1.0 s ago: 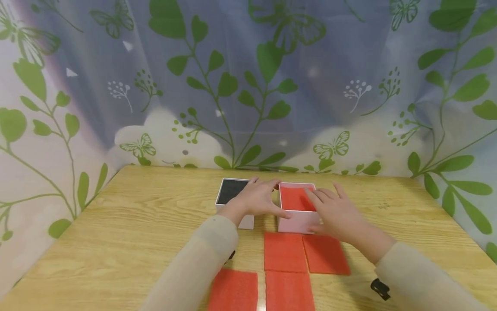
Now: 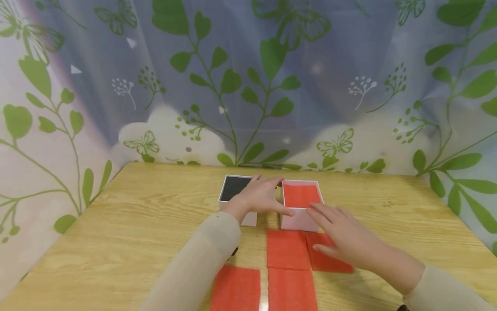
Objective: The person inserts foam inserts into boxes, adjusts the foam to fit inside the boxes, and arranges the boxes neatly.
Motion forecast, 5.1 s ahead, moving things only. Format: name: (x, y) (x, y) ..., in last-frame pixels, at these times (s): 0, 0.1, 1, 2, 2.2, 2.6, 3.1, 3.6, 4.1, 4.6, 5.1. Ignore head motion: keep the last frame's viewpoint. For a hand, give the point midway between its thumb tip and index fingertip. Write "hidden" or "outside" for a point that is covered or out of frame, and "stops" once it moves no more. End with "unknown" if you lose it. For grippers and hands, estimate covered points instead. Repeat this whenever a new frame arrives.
red square foam sheet: (326, 256) (326, 256) (326, 256) (328, 250) (331, 247) (333, 245) (331, 235) (320, 223) (309, 211) (302, 204) (303, 199)
right hand: (307, 224) (307, 227) (319, 244) (317, 242) (319, 240) (320, 238) (320, 229) (309, 219) (301, 212) stops

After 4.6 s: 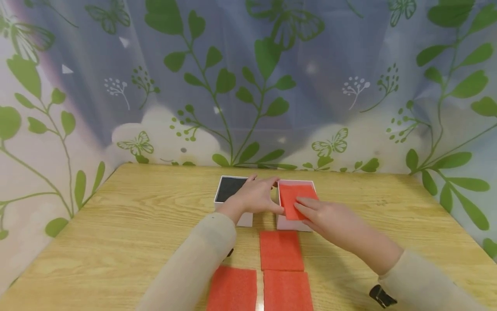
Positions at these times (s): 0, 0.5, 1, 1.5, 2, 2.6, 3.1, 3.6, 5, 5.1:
red square foam sheet: (297, 203) (298, 199) (298, 198) (298, 197) stops
right hand: (296, 211) (298, 208) (301, 211) (300, 211) (298, 206) (297, 204) (296, 207) (286, 210) (307, 213) (306, 213)

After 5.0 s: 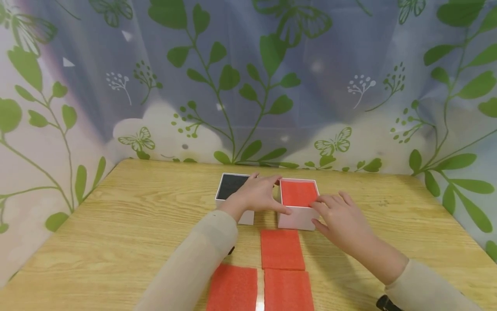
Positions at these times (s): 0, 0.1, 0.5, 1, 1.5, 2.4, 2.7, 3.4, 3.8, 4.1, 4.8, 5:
red square foam sheet: (299, 193) (299, 193) (299, 193) (300, 191) (300, 191) (299, 192) (299, 193) (298, 193) (296, 193) (296, 193) (289, 196) (298, 188)
right hand: (309, 212) (308, 212) (301, 212) (286, 214) (285, 213) (310, 212) (310, 211) (303, 204) (302, 201) (301, 201) (281, 203) (282, 210)

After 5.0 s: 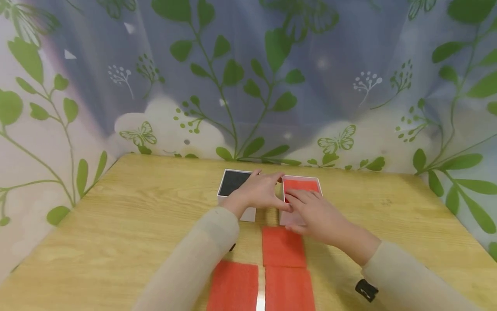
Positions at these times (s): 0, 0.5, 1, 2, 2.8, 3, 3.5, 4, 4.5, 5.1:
red square foam sheet: (234, 287) (234, 287) (234, 287) (234, 287) (234, 287) (231, 287) (243, 286) (276, 280) (295, 265) (306, 245)
right hand: (285, 208) (286, 210) (289, 210) (268, 254) (233, 283) (230, 285) (236, 281) (266, 273) (288, 258) (298, 239)

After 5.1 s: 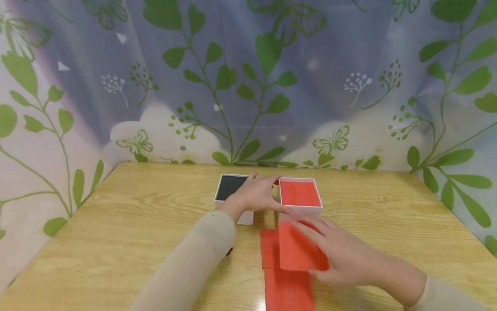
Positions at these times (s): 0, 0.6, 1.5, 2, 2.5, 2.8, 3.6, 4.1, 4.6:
red square foam sheet: (303, 245) (307, 218) (299, 199) (300, 193) stops
right hand: (295, 240) (302, 216) (296, 210) (285, 210) (284, 208) (285, 207) (305, 211) (305, 209) (304, 207)

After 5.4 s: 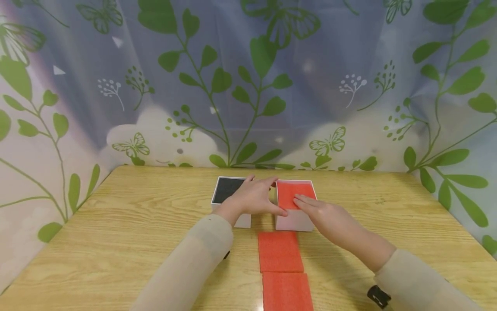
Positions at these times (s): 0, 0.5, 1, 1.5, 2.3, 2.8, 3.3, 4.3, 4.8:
right hand: (300, 205) (299, 204) (298, 204) (298, 203) (286, 215) (285, 212) (308, 210) stops

